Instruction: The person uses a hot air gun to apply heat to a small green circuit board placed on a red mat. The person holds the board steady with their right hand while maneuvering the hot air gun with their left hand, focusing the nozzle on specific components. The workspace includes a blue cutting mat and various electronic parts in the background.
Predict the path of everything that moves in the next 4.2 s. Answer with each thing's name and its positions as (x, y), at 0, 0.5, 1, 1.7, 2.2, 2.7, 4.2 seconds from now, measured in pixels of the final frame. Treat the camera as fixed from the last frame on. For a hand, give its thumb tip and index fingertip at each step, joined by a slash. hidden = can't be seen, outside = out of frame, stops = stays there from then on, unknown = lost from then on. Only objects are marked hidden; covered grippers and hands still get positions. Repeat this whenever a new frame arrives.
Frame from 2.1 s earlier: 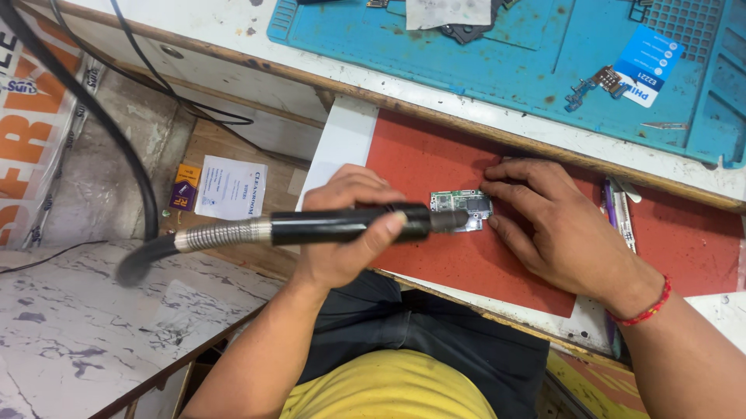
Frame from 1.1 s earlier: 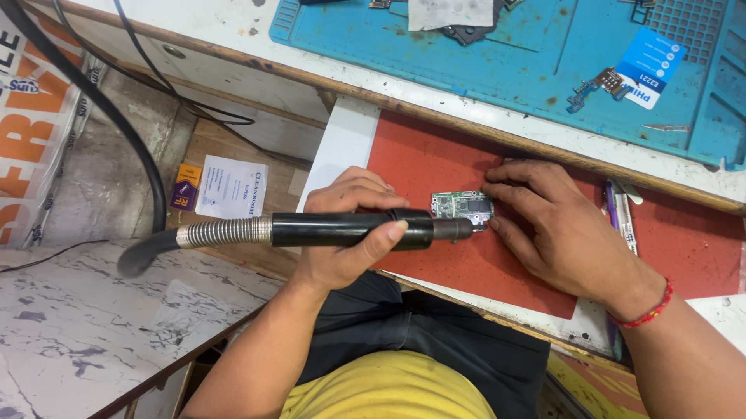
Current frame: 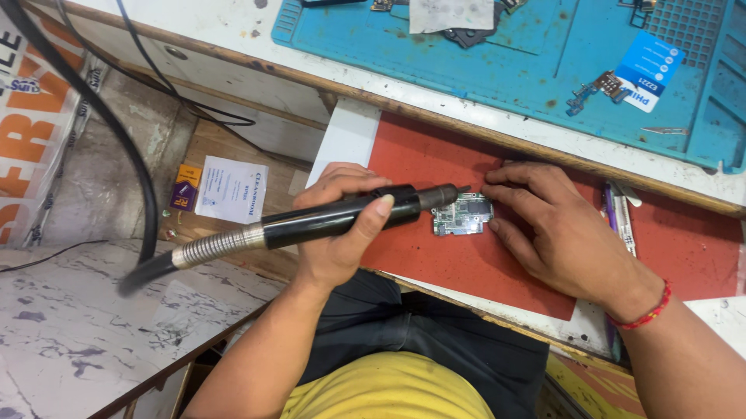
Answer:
black hot air gun: (325, 220) (321, 219) (326, 221) (336, 229) (336, 231) (325, 224) (329, 221)
left hand: (392, 209)/(387, 193) (388, 206)/(383, 191) (390, 211)/(386, 194) (400, 219)/(396, 203) (402, 224)/(397, 207) (392, 215)/(391, 200) (395, 213)/(391, 197)

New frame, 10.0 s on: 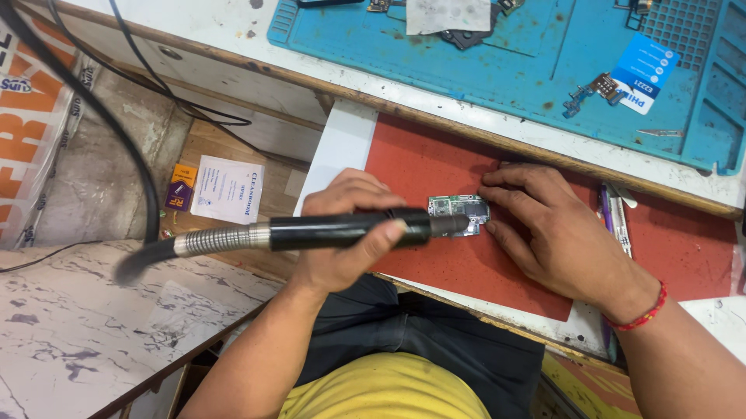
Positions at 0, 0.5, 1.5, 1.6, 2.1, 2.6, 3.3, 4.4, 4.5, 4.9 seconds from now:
black hot air gun: (331, 230) (323, 225) (319, 222) (333, 231) (315, 222) (319, 221) (325, 226) (329, 227) (322, 222) (332, 232)
left hand: (395, 226)/(390, 205) (392, 217)/(388, 199) (386, 208)/(383, 193) (398, 225)/(394, 205) (384, 211)/(383, 197) (389, 211)/(387, 197) (390, 212)/(385, 196) (393, 214)/(387, 195) (392, 214)/(387, 196) (396, 221)/(392, 204)

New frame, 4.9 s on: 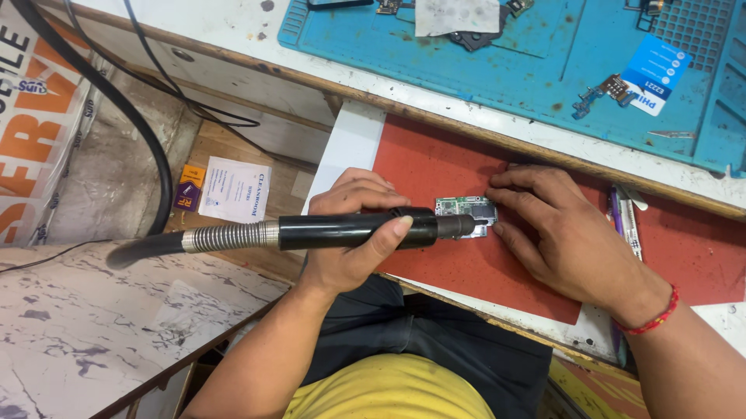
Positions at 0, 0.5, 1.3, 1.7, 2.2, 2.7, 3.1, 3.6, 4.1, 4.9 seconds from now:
black hot air gun: (338, 230) (333, 226) (328, 223) (335, 226) (336, 233) (336, 226) (335, 225) (339, 235) (326, 188) (337, 191)
left hand: (402, 220)/(397, 203) (396, 219)/(394, 199) (399, 217)/(396, 200) (399, 214)/(396, 199) (400, 217)/(395, 202) (400, 214)/(396, 198) (400, 216)/(399, 201) (406, 221)/(404, 204) (383, 174)/(387, 167) (407, 177)/(401, 161)
right hand: (500, 233)/(491, 191) (499, 233)/(490, 191) (501, 234)/(492, 191) (501, 232)/(491, 191) (503, 233)/(491, 192) (503, 231)/(493, 189) (500, 229)/(491, 192) (509, 231)/(500, 190) (500, 207)/(490, 169) (515, 204)/(503, 164)

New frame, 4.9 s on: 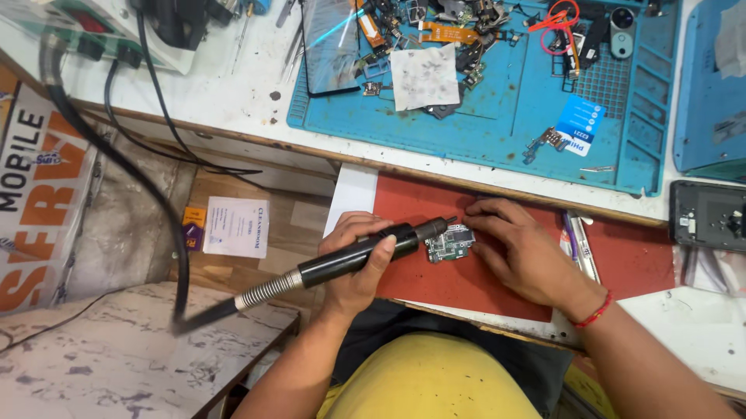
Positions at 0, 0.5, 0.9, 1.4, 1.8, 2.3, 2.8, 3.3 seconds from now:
black hot air gun: (344, 261) (329, 263) (321, 266) (328, 223) (334, 232) (350, 248) (352, 273) (350, 277)
left hand: (396, 246)/(389, 232) (384, 250)/(380, 235) (376, 251)/(373, 239) (384, 206)/(382, 192) (387, 209)/(384, 196) (402, 231)/(397, 218) (403, 261)/(400, 249) (400, 265)/(399, 253)
right hand: (477, 250)/(465, 220) (463, 247)/(455, 215) (460, 248)/(450, 217) (485, 198)/(479, 168) (483, 199)/(476, 169) (482, 231)/(477, 203) (478, 258)/(474, 231) (480, 262)/(476, 237)

